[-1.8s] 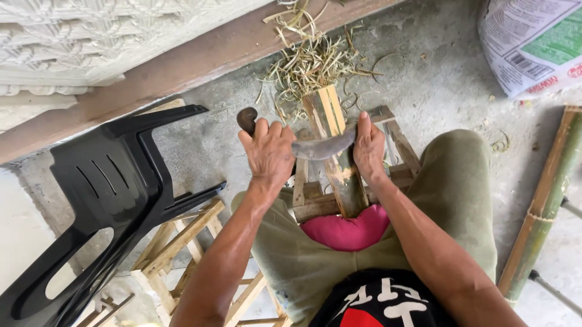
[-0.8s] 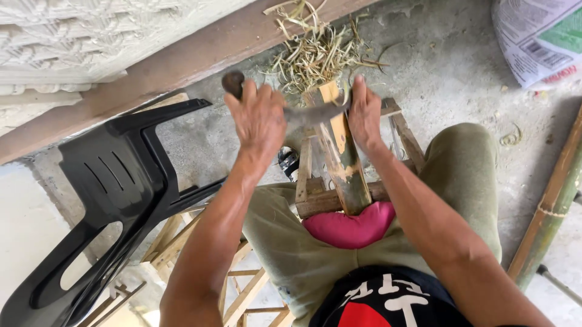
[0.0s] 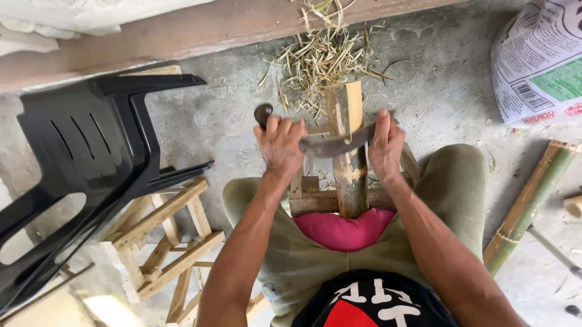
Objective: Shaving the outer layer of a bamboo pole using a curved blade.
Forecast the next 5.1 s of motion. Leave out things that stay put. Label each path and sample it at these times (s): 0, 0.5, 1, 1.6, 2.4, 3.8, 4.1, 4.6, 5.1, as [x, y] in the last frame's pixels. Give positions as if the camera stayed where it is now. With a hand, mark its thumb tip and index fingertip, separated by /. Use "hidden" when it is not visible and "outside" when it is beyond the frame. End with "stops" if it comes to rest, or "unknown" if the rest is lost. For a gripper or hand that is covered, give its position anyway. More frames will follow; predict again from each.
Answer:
curved blade with dark handle: [321, 148] [323, 167] [316, 96] [323, 151] [328, 103] [287, 209] [267, 188] [294, 86] [297, 76]
partly shaved bamboo pole: [348, 153] [348, 153] [348, 153] [348, 153] [348, 153] [323, 204] [325, 200] [324, 180] [324, 179]
left hand: [305, 125]/[301, 135] [305, 147]/[303, 156] [304, 96]/[300, 98] [300, 132]/[301, 140] [306, 98]/[305, 102] [296, 215]/[300, 226] [275, 204]/[280, 210] [279, 99]/[280, 105] [282, 83]/[280, 91]
right hand: [385, 112]/[375, 136] [380, 129]/[372, 152] [383, 52]/[375, 81] [381, 112]/[374, 135] [384, 63]/[388, 77] [293, 200]/[328, 182] [294, 197]/[330, 180] [294, 171]/[327, 153] [294, 168]/[329, 149]

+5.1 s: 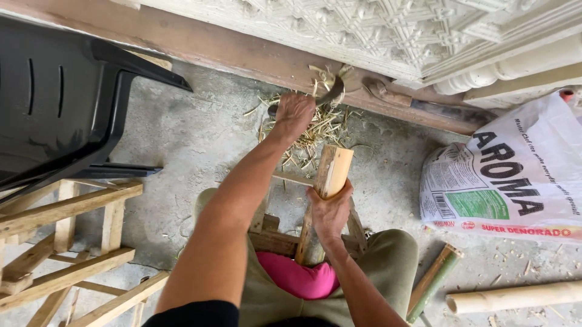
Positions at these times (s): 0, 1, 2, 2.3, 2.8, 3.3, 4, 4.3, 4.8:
curved blade with dark handle: [321, 101] [270, 181] [323, 213] [326, 207] [355, 125] [328, 213] [333, 180] [330, 194] [343, 138]
partly shaved bamboo pole: [324, 204] [337, 214] [356, 205] stops
left hand: [306, 103]/[301, 110] [282, 195]/[274, 196] [311, 198]/[303, 201] [315, 183]/[307, 191] [345, 108]/[340, 114] [321, 189]/[316, 194] [324, 162]/[323, 166] [320, 173]/[318, 176] [336, 124]/[332, 131]
right hand: [309, 189]/[344, 179] [325, 210]/[341, 189] [374, 198]/[360, 212] [380, 193]/[370, 211] [422, 108]/[403, 121] [387, 196]/[375, 214] [392, 170]/[374, 170] [389, 180]/[374, 196] [409, 118]/[392, 135]

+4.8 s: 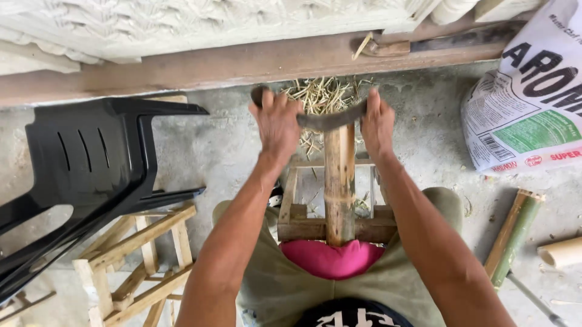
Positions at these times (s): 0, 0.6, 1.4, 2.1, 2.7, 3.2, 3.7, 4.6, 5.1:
curved blade with dark handle: [316, 122] [314, 123] [318, 170] [318, 201] [319, 132] [327, 202] [332, 142] [328, 110] [313, 172]
partly shaved bamboo pole: [340, 182] [340, 182] [340, 182] [340, 182] [340, 182] [340, 182] [340, 182] [340, 182] [348, 198]
left hand: [304, 109]/[301, 116] [297, 110]/[297, 116] [300, 150]/[295, 160] [300, 183]/[297, 194] [304, 121]/[301, 127] [307, 185]/[303, 194] [314, 137]/[314, 143] [324, 120]/[321, 126] [335, 183]/[343, 193]
right hand: [376, 89]/[365, 109] [371, 90]/[362, 112] [369, 139]/[361, 155] [365, 168]/[361, 187] [371, 94]/[366, 117] [371, 171]/[370, 192] [376, 102]/[376, 127] [372, 113]/[383, 109] [334, 191]/[354, 171]

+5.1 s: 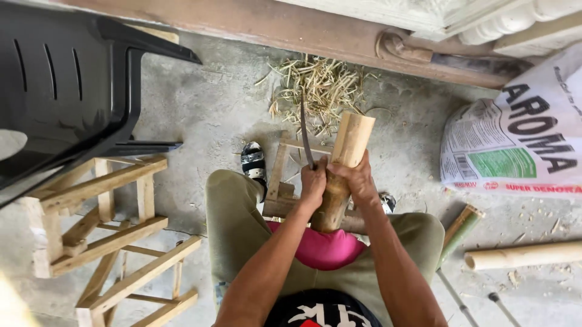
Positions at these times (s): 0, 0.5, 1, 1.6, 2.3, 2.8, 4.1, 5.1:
curved blade with dark handle: [306, 145] [309, 137] [323, 173] [327, 108] [330, 95] [321, 160] [326, 94] [322, 163]
left hand: [328, 158]/[334, 169] [301, 136]/[299, 150] [311, 150]/[303, 159] [310, 95]/[308, 98] [315, 83]/[314, 84] [306, 136]/[304, 144] [311, 81]/[307, 85] [302, 147]/[302, 150]
right hand: [329, 164]/[349, 147] [333, 162]/[338, 144] [373, 156]/[361, 175] [390, 78]/[374, 101] [396, 74]/[378, 92] [379, 141]/[368, 162] [388, 75]/[373, 95] [375, 133]/[362, 154]

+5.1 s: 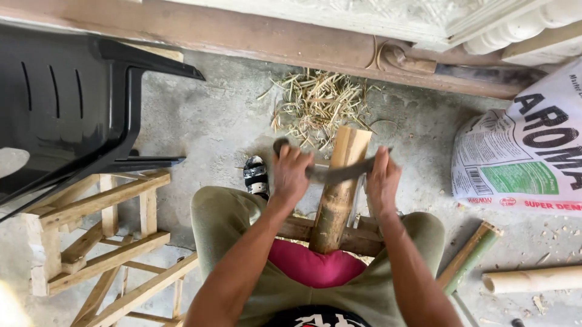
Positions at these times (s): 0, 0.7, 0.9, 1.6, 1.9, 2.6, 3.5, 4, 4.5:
curved blade with dark handle: [330, 175] [330, 165] [330, 176] [332, 160] [335, 162] [326, 184] [336, 110] [243, 162] [244, 179]
left hand: [310, 159]/[310, 162] [305, 155]/[312, 151] [310, 157]/[307, 162] [315, 143]/[311, 150] [323, 154]/[317, 156] [299, 170]/[305, 169] [314, 108]/[316, 108] [246, 179]/[235, 180] [246, 201]/[234, 201]
right hand: [387, 147]/[373, 168] [382, 139]/[374, 156] [379, 148]/[371, 172] [383, 134]/[375, 152] [385, 131]/[379, 151] [378, 160]/[364, 181] [393, 84]/[382, 106] outside unknown

